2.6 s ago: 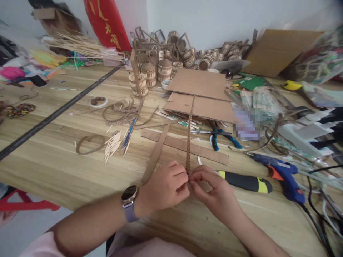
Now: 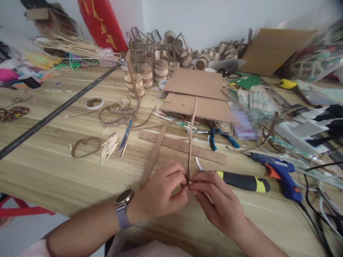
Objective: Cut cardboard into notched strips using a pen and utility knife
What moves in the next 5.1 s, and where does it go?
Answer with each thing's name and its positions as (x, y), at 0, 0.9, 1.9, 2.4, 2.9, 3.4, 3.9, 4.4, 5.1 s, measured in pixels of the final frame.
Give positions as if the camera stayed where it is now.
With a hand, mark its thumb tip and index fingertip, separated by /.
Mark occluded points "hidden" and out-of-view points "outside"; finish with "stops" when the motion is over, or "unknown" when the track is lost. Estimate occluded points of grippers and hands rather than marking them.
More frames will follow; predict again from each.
narrow corrugated cardboard strip: (190, 144) (189, 145) (199, 152) (194, 151) (192, 151) (196, 157) (196, 155) (189, 157) (187, 167)
thin curled brown paper strip: hidden hidden hidden hidden hidden (202, 176) (204, 176) (207, 178) (212, 179)
left hand: (183, 184)/(185, 191) (185, 180)/(185, 183) (189, 183)/(187, 188) (185, 184)/(184, 192) (188, 179)/(184, 186) (190, 184)/(185, 188) (186, 183)/(184, 191) (191, 185)/(186, 190) (188, 189)/(184, 195)
right hand: (196, 187)/(190, 189) (197, 187)/(192, 189) (197, 188)/(195, 188) (199, 180)/(201, 185) (200, 184)/(198, 190) (206, 174)/(208, 181) (197, 181)/(197, 186) (200, 183)/(201, 187) (204, 179)/(200, 182)

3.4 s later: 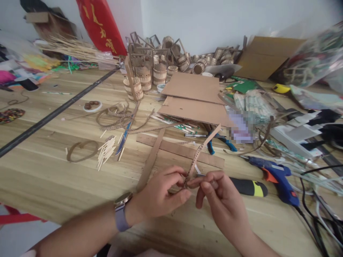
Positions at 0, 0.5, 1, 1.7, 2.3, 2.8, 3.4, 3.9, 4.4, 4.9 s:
narrow corrugated cardboard strip: (194, 161) (194, 159) (186, 161) (184, 171) (193, 175) (192, 170) (191, 171) (191, 174) (186, 172) (188, 174)
thin curled brown paper strip: (199, 181) (201, 181) (204, 183) (209, 184) (212, 175) (216, 178) hidden hidden hidden (197, 182)
left hand: (188, 189)/(183, 193) (184, 188)/(182, 196) (189, 191)/(183, 196) (185, 194)/(181, 201) (185, 184)/(186, 186) (184, 184)/(189, 185) (183, 188)/(186, 194) (183, 191)/(186, 195) (189, 190)/(183, 195) (186, 184)/(183, 193)
right hand: (204, 179)/(205, 186) (195, 187)/(195, 191) (198, 188)/(198, 192) (202, 184)/(197, 187) (200, 183)/(202, 185) (197, 179)/(191, 178) (197, 189)/(185, 183) (196, 180)/(192, 184) (192, 184)/(191, 190) (187, 188)/(190, 181)

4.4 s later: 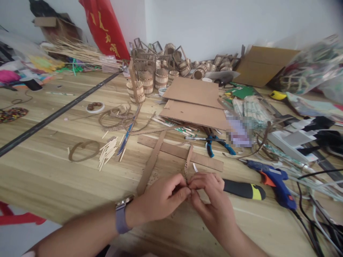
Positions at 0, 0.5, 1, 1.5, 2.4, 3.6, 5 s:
narrow corrugated cardboard strip: (186, 173) (188, 176) (186, 175) (191, 177) (184, 176) (192, 181) (191, 186)
thin curled brown paper strip: hidden (197, 184) hidden hidden (196, 197) (197, 220) (242, 222)
left hand: (189, 191)/(183, 196) (186, 186)/(183, 194) (189, 190)/(187, 196) (187, 188)/(185, 191) (187, 188)/(181, 193) (186, 191)/(179, 198) (194, 200)/(181, 203)
right hand: (192, 185)/(192, 191) (187, 189)/(190, 182) (191, 184)/(190, 190) (198, 181)/(197, 187) (199, 194)/(198, 201) (200, 183)/(194, 186) (201, 186)/(200, 192)

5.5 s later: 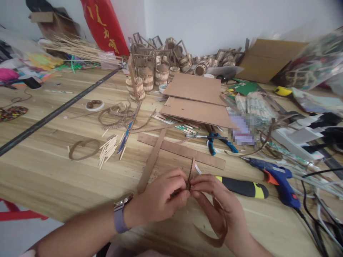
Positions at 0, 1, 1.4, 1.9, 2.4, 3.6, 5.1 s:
narrow corrugated cardboard strip: (189, 183) (191, 185) (187, 183) (170, 216) (156, 222) (151, 230) (115, 124)
thin curled brown paper strip: (222, 236) (250, 217) (240, 231) (248, 221) (234, 177) (232, 171) (240, 162)
left hand: (188, 192)/(183, 201) (189, 195)/(177, 204) (189, 190)/(181, 198) (191, 190)/(180, 197) (187, 194)/(180, 200) (186, 189)/(182, 199) (137, 141)/(141, 143)
right hand: (192, 190)/(191, 192) (202, 183)/(198, 189) (202, 191)/(194, 190) (201, 193)/(196, 190) (206, 184)/(205, 187) (208, 185)/(208, 188) (226, 191)/(218, 183)

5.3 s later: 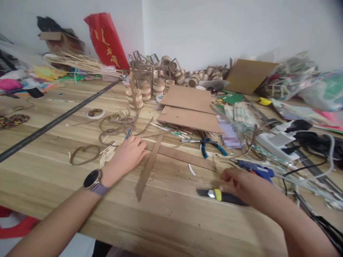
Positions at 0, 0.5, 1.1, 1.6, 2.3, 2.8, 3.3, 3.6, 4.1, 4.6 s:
thin curled brown paper strip: (228, 163) (243, 157) hidden hidden hidden hidden hidden hidden hidden hidden
flat cardboard strip with slanted end: (150, 165) (144, 162) (175, 175) (185, 172) (174, 171) stops
flat rectangular cardboard strip: (178, 155) (178, 155) (175, 155) (178, 152) (173, 163) (174, 165) (176, 164) (176, 159) (173, 160) (172, 161)
left hand: (146, 151)/(143, 151) (144, 162)/(144, 159) (146, 175)/(151, 179) (165, 170)/(169, 173) (155, 165)/(157, 156) (152, 167)/(155, 158) (152, 162)/(151, 163) (153, 153)/(154, 155) (149, 160)/(155, 154) (146, 166)/(154, 156)
right hand: (222, 184)/(223, 183) (245, 166)/(246, 171) (205, 166)/(203, 162) (207, 163)/(204, 163) (209, 169)/(196, 163) (202, 171)/(195, 163) (204, 165)/(199, 162) (204, 159)/(199, 158) (201, 159)/(195, 160) (199, 163)/(193, 159)

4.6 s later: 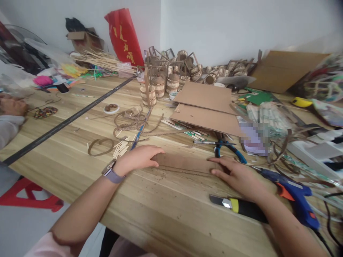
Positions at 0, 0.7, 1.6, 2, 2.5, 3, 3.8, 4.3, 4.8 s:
flat rectangular cardboard strip: (184, 163) (184, 164) (189, 166) stops
left hand: (156, 164)/(164, 155) (154, 163)/(164, 155) (161, 164)/(169, 157) (161, 164)/(169, 157) (160, 164)/(169, 157) (161, 163)/(169, 157) (161, 163)/(174, 155) (163, 163)/(180, 164) unknown
right hand: (213, 167)/(206, 162) (216, 166)/(207, 163) (218, 172)/(214, 168) (218, 172)/(214, 169) (218, 172)/(216, 173) (220, 170)/(219, 173) (220, 171)/(218, 174) (220, 171)/(214, 168) (219, 171)/(217, 170)

